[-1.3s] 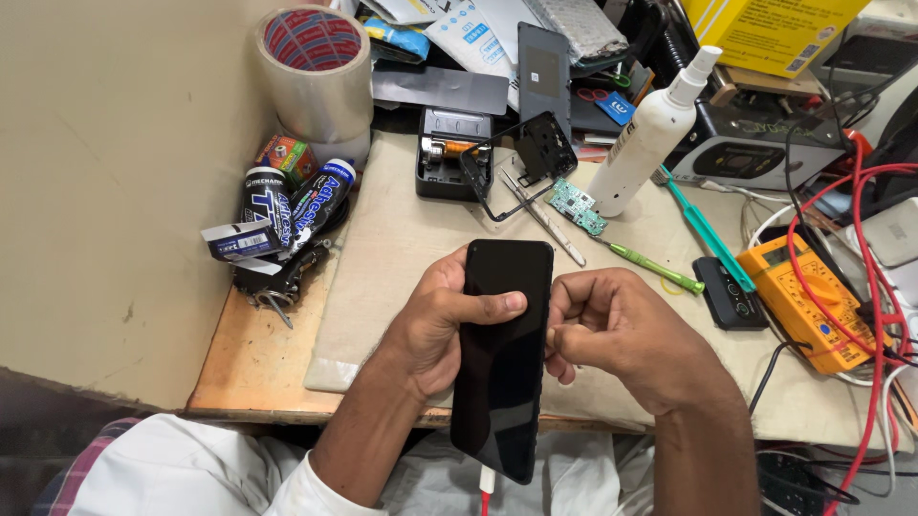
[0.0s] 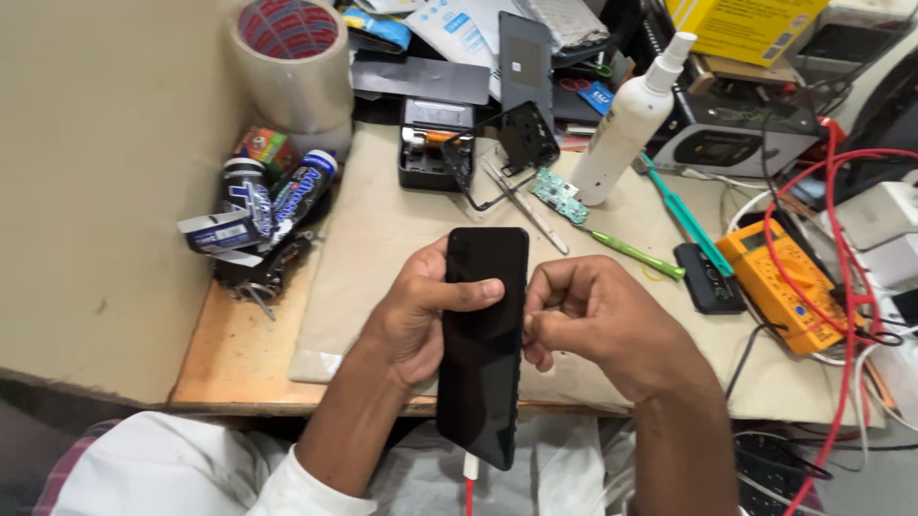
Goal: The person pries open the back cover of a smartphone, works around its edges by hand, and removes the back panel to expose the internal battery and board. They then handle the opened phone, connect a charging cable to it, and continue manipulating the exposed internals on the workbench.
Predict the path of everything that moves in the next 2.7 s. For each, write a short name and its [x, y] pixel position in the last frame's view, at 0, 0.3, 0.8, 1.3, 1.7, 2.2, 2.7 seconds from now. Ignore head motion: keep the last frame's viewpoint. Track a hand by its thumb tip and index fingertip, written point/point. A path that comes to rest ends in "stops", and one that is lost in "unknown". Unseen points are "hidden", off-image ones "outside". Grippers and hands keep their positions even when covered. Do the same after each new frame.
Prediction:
black smartphone with exposed battery: [483, 345] [469, 346] [485, 338] [497, 346] [491, 353] [494, 375] [498, 385]
red charging cable with white plug: [470, 476] [468, 479] hidden hidden hidden outside outside
left hand: [493, 290]/[499, 254] [469, 290]/[480, 251] [443, 289]/[481, 225] [498, 355]/[511, 327] [487, 362]/[506, 322] [470, 352]/[500, 322] [482, 338]/[507, 346]
right hand: [531, 333]/[534, 329] [511, 335]/[514, 339] [475, 428]/[496, 358] [473, 416]/[517, 332] [482, 451]/[518, 332] [543, 333]/[504, 310] [528, 342]/[501, 327]

